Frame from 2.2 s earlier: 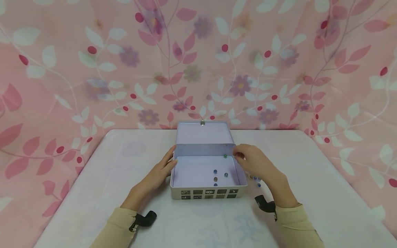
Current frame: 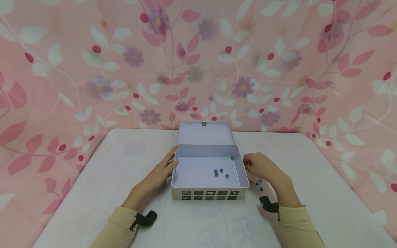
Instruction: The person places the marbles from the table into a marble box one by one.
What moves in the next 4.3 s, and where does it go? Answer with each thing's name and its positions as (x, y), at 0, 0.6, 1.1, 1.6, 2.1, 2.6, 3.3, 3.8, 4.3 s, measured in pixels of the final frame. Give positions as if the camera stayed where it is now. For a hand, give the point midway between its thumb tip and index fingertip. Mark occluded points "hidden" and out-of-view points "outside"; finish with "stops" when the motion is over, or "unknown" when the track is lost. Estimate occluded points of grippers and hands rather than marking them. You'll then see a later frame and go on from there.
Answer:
pale green glass marble: (247, 167) (243, 157) (236, 160) (227, 165) (221, 170) (220, 173) (220, 173) (218, 178) (218, 178)
right hand: (245, 167) (240, 159) (232, 162) (225, 168) (219, 174) (219, 176) (219, 176) (224, 170) (235, 161)

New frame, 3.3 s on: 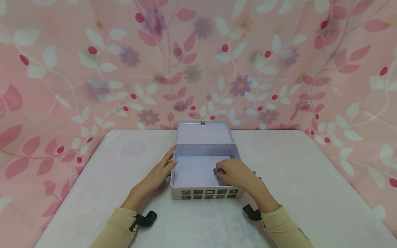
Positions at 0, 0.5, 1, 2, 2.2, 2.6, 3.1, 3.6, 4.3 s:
teal glass marble: (254, 173) hidden hidden hidden hidden hidden hidden (245, 162) (240, 152)
right hand: (218, 175) (223, 169) (233, 160) (251, 172) (250, 173) (243, 172) (241, 171) (243, 165) (237, 154)

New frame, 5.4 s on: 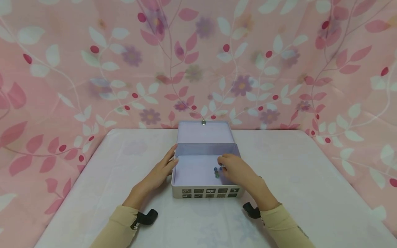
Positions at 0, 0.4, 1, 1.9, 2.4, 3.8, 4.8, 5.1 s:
teal glass marble: (221, 165) (220, 166) hidden hidden (228, 157) stops
amber glass marble: (251, 180) (251, 180) (251, 180) (251, 180) (251, 180) hidden hidden (250, 165)
right hand: (220, 169) (219, 169) (219, 169) (222, 164) (230, 157) (245, 177) (249, 176) (250, 169)

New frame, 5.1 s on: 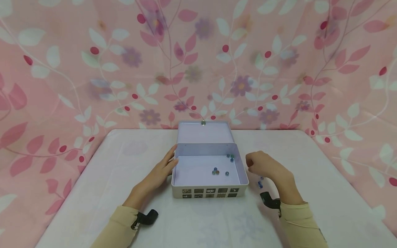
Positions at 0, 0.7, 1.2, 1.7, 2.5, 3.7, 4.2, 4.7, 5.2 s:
amber glass marble: (249, 165) (240, 155) (232, 155) (223, 159) (216, 168) hidden (217, 173) stops
right hand: (249, 169) (238, 158) (230, 159) (221, 162) (214, 171) (215, 171) (221, 166) (231, 157) (244, 157)

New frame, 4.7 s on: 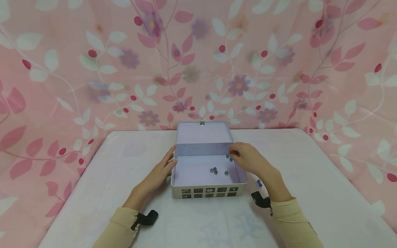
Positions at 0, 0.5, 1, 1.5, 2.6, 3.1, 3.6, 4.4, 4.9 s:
blue glass marble: (261, 177) (261, 177) (261, 177) hidden (254, 158) (245, 151) (234, 152) (219, 161) (216, 168)
right hand: (229, 157) (243, 156) (253, 171) (260, 175) (253, 160) (242, 152) (230, 155) (215, 163) (213, 171)

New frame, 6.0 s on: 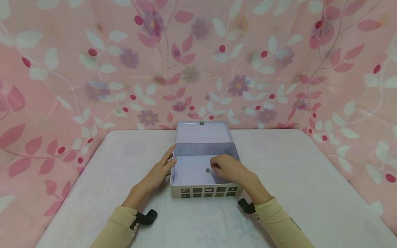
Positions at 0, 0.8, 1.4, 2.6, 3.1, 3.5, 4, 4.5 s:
blue glass marble: (258, 181) (258, 181) (258, 181) (258, 181) (258, 181) (256, 175) (253, 169) (248, 158)
right hand: (212, 170) (213, 168) (220, 168) (247, 171) (258, 180) (258, 180) (254, 173) (246, 160)

